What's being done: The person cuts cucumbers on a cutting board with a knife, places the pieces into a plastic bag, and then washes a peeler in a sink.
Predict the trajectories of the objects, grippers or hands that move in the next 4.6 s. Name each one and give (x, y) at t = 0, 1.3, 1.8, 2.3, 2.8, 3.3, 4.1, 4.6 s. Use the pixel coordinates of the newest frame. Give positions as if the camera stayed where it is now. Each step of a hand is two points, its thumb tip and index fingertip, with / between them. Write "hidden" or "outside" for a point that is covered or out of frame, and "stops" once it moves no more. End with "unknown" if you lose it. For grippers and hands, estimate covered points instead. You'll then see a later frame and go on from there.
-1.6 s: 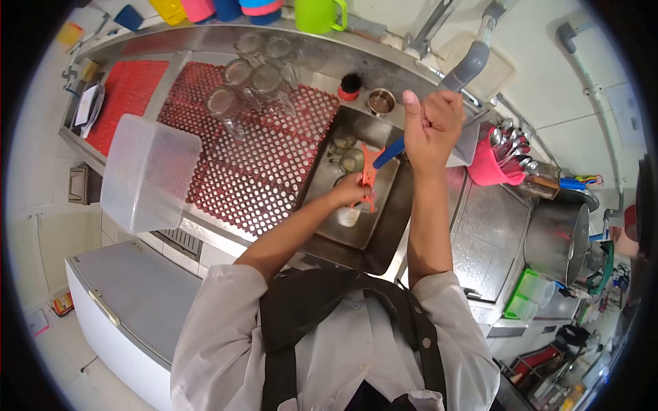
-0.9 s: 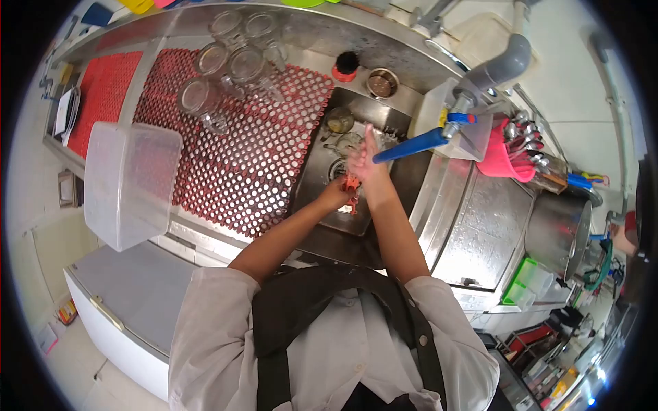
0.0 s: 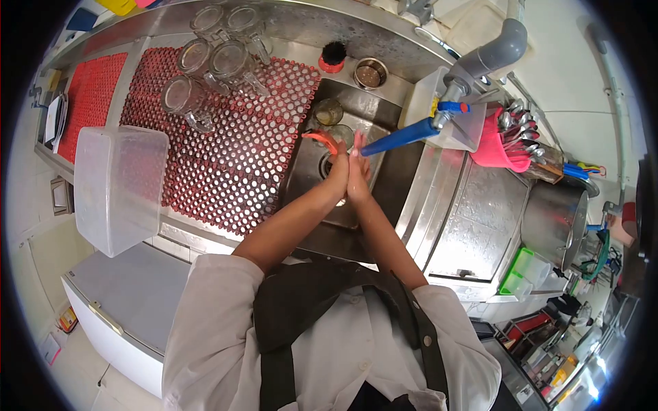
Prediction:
orange plastic peeler: (329, 144) (333, 125) (343, 129) (324, 113) (320, 135) (319, 112) (335, 119) (368, 130)
left hand: (343, 142)/(358, 145) (347, 125)/(362, 120) (353, 130)/(351, 135) (370, 146)/(324, 122) (364, 173)/(320, 145) (360, 145)/(314, 121) (379, 147)/(336, 133) (375, 145)/(368, 140)
right hand: (349, 153)/(358, 136) (359, 118)/(364, 110) (372, 153)/(356, 142) (400, 151)/(367, 133) (381, 137)/(349, 123) (374, 142)/(346, 131) (381, 143)/(362, 130) (444, 151)/(440, 144)

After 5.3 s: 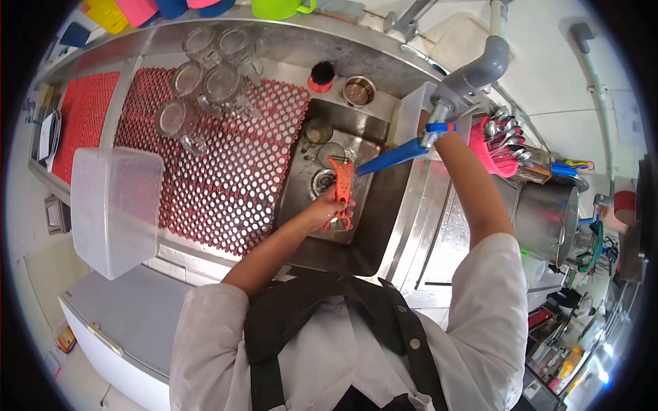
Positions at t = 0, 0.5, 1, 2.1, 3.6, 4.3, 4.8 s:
yellow sponge: hidden hidden (411, 189) (337, 203) (347, 202) (343, 218) (342, 217)
left hand: (344, 204)/(349, 192) (340, 196)/(345, 183) (345, 206)/(351, 194) (333, 201)/(337, 190) (327, 194)/(335, 192) (323, 181)/(333, 188) (325, 182)/(335, 189)
right hand: (410, 119)/(410, 110) (416, 112)/(415, 104) (418, 163)/(411, 182) (333, 199)/(337, 197) (340, 200)/(343, 178) (339, 222)/(332, 199) (339, 220)/(333, 199)

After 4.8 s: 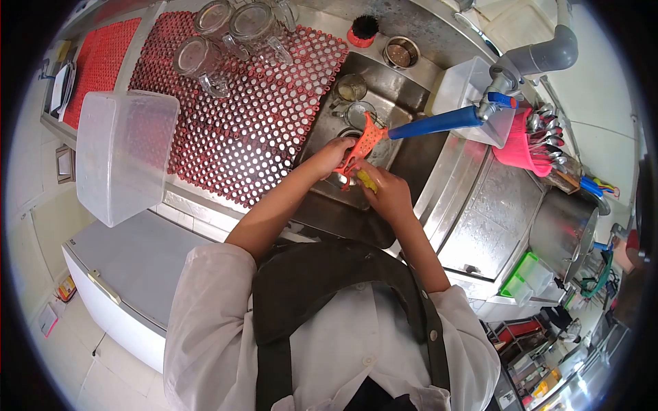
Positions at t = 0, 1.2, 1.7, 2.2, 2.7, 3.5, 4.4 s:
orange plastic peeler: (363, 147) (373, 136) (382, 142) (373, 149) (368, 150) (374, 127) (368, 141)
yellow sponge: (367, 181) (377, 154) (421, 151) (471, 98) stops
left hand: (354, 141)/(363, 151) (362, 164)/(377, 145) (381, 153)/(387, 145) (375, 153)/(382, 146) (371, 128)/(382, 134) (362, 120)/(378, 128) (366, 125)/(374, 139)
right hand: (364, 184)/(361, 160) (376, 159)/(372, 147) (417, 140)/(421, 135) (402, 124)/(395, 122) (384, 104)/(382, 115) (377, 124)/(389, 121) (374, 125)/(386, 122)

